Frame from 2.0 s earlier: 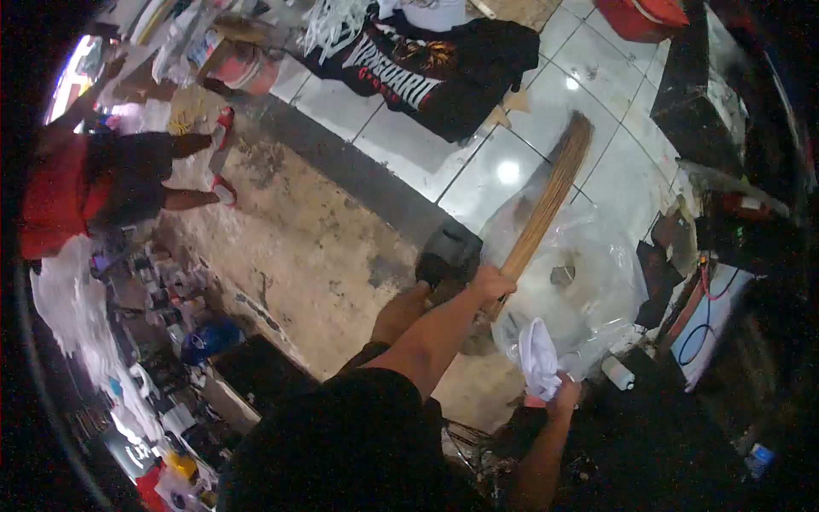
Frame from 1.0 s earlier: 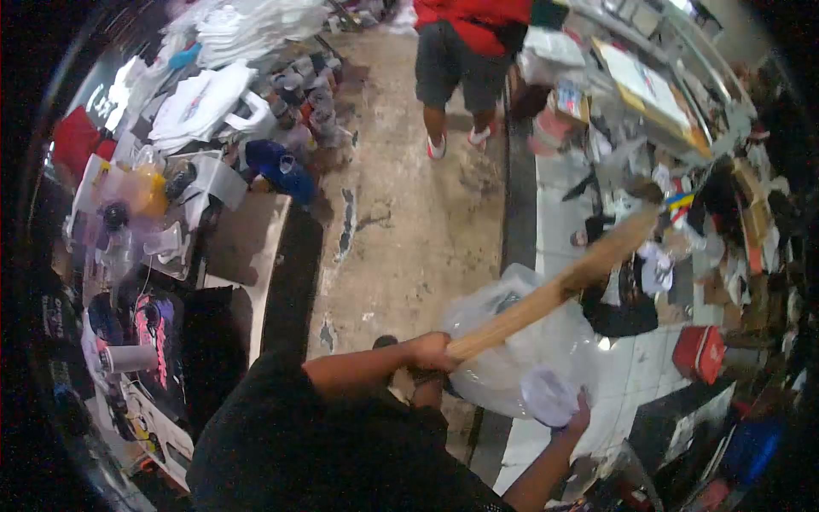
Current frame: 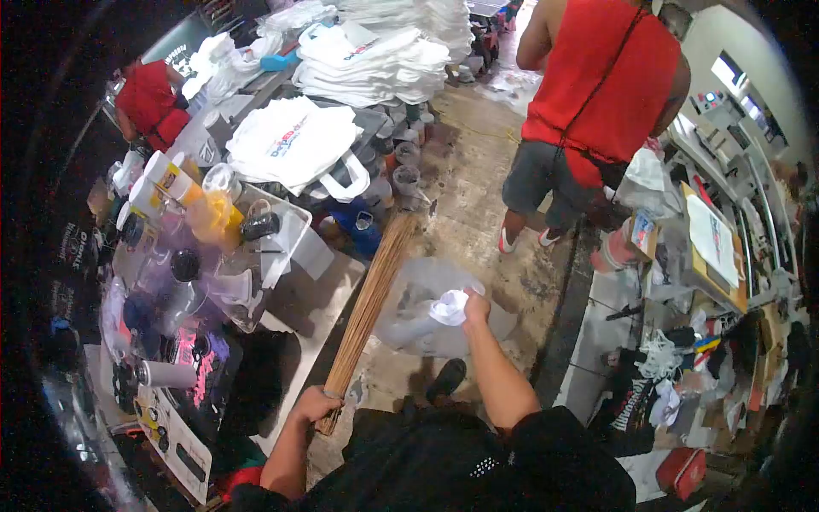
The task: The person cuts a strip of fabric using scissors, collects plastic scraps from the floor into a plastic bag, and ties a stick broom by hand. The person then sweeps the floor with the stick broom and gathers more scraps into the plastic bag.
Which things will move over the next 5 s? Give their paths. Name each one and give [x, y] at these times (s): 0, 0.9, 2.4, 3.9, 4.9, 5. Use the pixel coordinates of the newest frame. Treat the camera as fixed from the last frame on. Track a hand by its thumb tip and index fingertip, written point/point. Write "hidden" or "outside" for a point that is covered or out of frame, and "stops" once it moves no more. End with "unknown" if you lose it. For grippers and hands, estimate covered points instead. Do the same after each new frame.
stick broom: [365, 314] [417, 155] [512, 38] [531, 31] stops
large clear plastic bag: [433, 307] [473, 219] [561, 95] [589, 110] [558, 123] [560, 117]
crumpled white cloth: [449, 307] [475, 171] [578, 47] [611, 63] [559, 81] [557, 71]
left hand: [342, 400]/[332, 395] [392, 198]/[389, 204] [498, 49]/[491, 50] [514, 26]/[511, 26] [514, 31]/[510, 31] [512, 31]/[508, 31]
right hand: [467, 286]/[464, 284] [487, 159]/[482, 160] [585, 44]/[583, 43] [617, 62]/[618, 63] [565, 82]/[567, 87] [560, 71]/[561, 74]

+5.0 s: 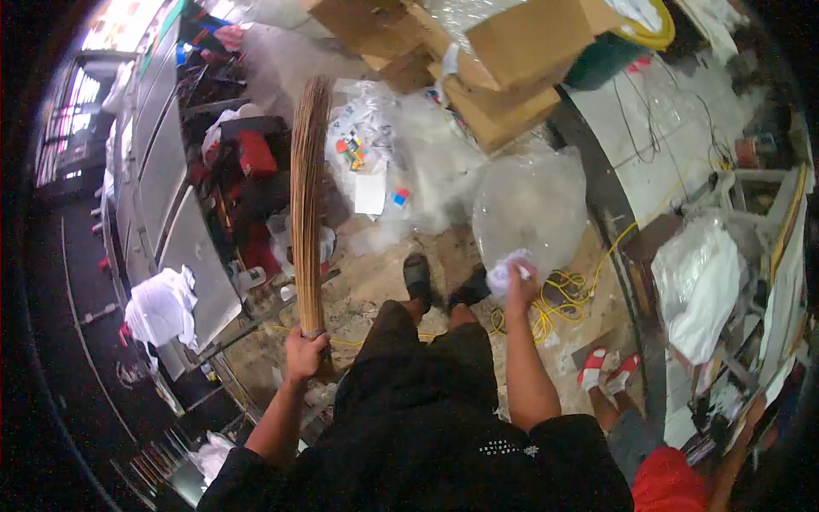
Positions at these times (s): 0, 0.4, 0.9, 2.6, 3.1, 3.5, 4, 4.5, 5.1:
stick broom: [307, 215] [264, 164] [220, 130] hidden hidden hidden hidden hidden hidden
bunch of plastic film scraps with printed logo: [388, 166] [388, 166] [388, 166] [398, 167] [402, 149] [382, 132] [358, 151] [486, 206] [497, 211]
left hand: [324, 334]/[317, 330] [354, 260]/[351, 254] [295, 179]/[304, 180] [375, 133]/[367, 143] [400, 124]/[395, 120] [390, 156]/[393, 154] [362, 210]/[363, 204] [434, 237]/[456, 213] [510, 241]/[517, 233]
right hand: [512, 262]/[518, 258] [327, 254]/[347, 240] [313, 212]/[325, 196] [469, 175]/[472, 164] [421, 118]/[432, 118] [397, 128]/[414, 123] [387, 162]/[413, 154] [449, 228]/[475, 226] [513, 233]/[508, 243]

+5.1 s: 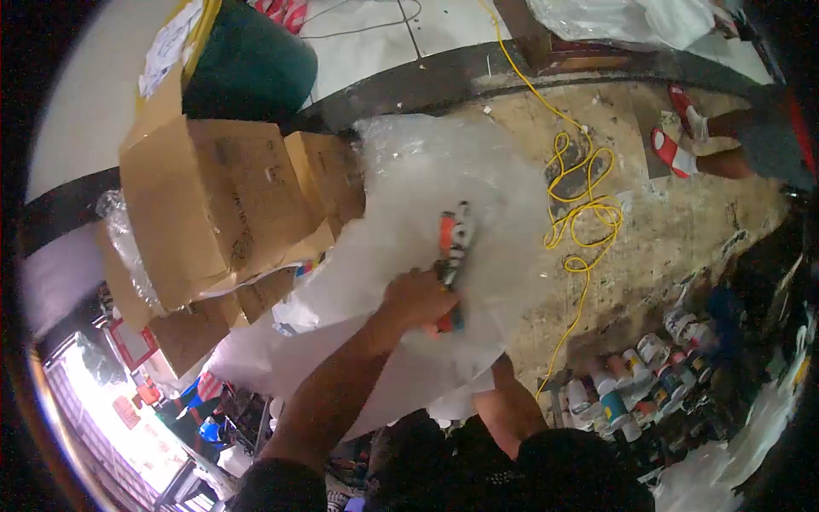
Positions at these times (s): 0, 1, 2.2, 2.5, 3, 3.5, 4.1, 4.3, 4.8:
large clear plastic bag: [461, 166] [465, 162] [428, 193] stops
crumpled white cloth: hidden hidden hidden hidden [330, 409] [383, 473] [423, 368] [436, 334] [420, 313]
bunch of plastic film scraps with printed logo: [409, 288] [434, 212] [399, 241] [411, 237] [423, 247] stops
left hand: [446, 304]/[444, 281] [405, 164]/[399, 165] [367, 254]/[366, 247] [351, 234]/[354, 231] [292, 362]/[328, 345] outside/[411, 511] [372, 410]/[378, 410] [342, 370]/[345, 369] [327, 304]/[316, 308]
right hand: [434, 303]/[461, 282] [449, 180]/[481, 196] [409, 199]/[411, 180] [408, 241]/[409, 230] [337, 405]/[331, 385] [414, 431]/[418, 409] [415, 377]/[423, 364] [432, 332]/[438, 326] [395, 275]/[403, 271]

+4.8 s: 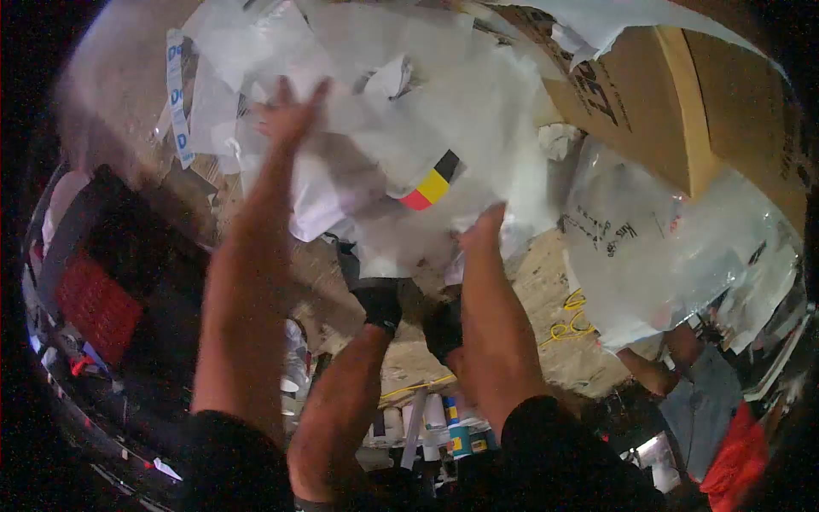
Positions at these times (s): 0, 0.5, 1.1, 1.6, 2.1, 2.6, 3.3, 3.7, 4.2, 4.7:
crumpled white cloth: [458, 266] hidden hidden hidden hidden hidden [724, 373] hidden hidden hidden
bunch of translucent film sheets with color bars: [390, 147] [421, 120] [499, 205] hidden hidden [669, 257] [654, 263] stops
left hand: [332, 95]/[290, 74] [452, 36]/[404, 4] [451, 280]/[410, 201] unknown
right hand: [491, 192]/[484, 190] [503, 66]/[505, 81] [463, 236]/[463, 202] unknown

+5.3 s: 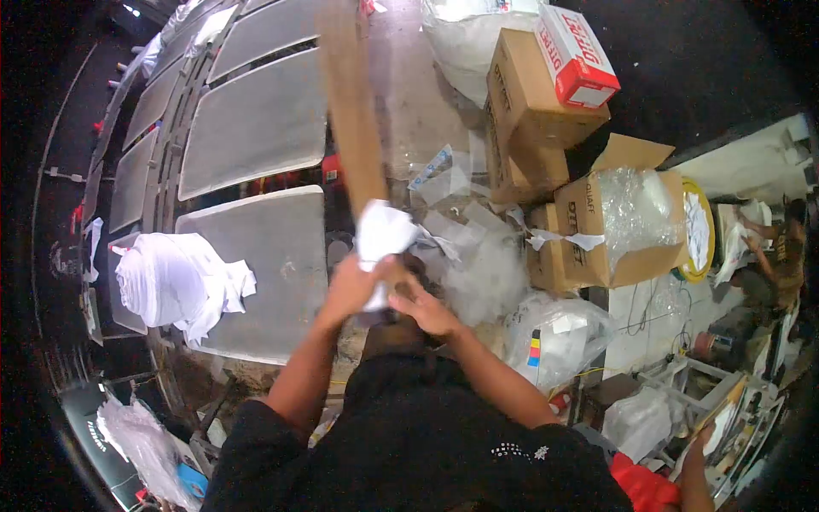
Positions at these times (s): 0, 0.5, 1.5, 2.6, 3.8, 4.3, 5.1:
stick broom: [361, 160] [430, 185] [450, 151] [433, 288] [451, 215] [506, 303] [574, 206]
crumpled white cloth: [383, 239] [312, 168] [315, 169] [318, 175] [323, 173] [326, 173] hidden
pile of small plastic film scraps: [473, 250] [473, 250] [456, 258] [483, 254] [483, 254] [501, 255] [515, 230]
left hand: [385, 257]/[379, 259] [308, 149]/[304, 150] [308, 153]/[304, 153] [310, 152]/[303, 154] [313, 151]/[305, 153] [314, 153]/[305, 153] [338, 154]/[328, 155]
right hand: [397, 294]/[399, 270] [432, 213]/[446, 206] [440, 171]/[444, 172] [461, 322]/[467, 313] [459, 252]/[468, 243] [521, 345]/[523, 338] [573, 261]/[569, 273]

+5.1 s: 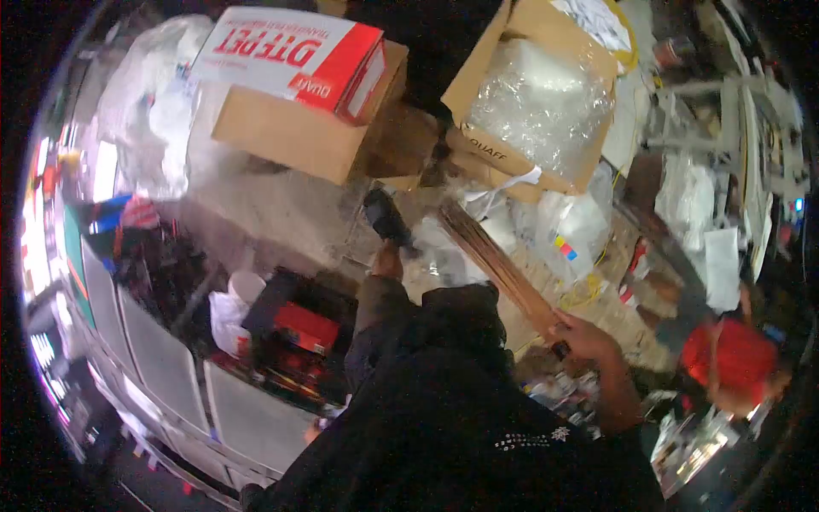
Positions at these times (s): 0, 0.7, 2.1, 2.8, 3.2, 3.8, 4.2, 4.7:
stick broom: [504, 274] [483, 363] [392, 335] [434, 358] [426, 351] [462, 371] [448, 363] [432, 376]
crumpled white cloth: hidden hidden [604, 268] [485, 225] [517, 213] [472, 187] [601, 93] [497, 100]
pile of small plastic film scraps: [461, 243] [486, 268] [476, 251] stops
white fabric strip: [512, 183] [512, 183] [512, 183] [530, 211] [511, 221] [493, 209] [566, 162] [600, 179]
left hand: [331, 409]/[326, 407] [242, 309]/[239, 295] [634, 260]/[635, 239] [507, 224]/[523, 222] [530, 203]/[545, 212] [482, 191]/[488, 185] [630, 95]/[625, 84] [551, 92]/[577, 78]
right hand: [549, 326]/[551, 308] [483, 413]/[494, 396] [334, 372]/[349, 372] [375, 387]/[387, 387] [388, 363]/[385, 363] [427, 403]/[417, 394] [411, 388]/[408, 379] [391, 392]/[394, 388]

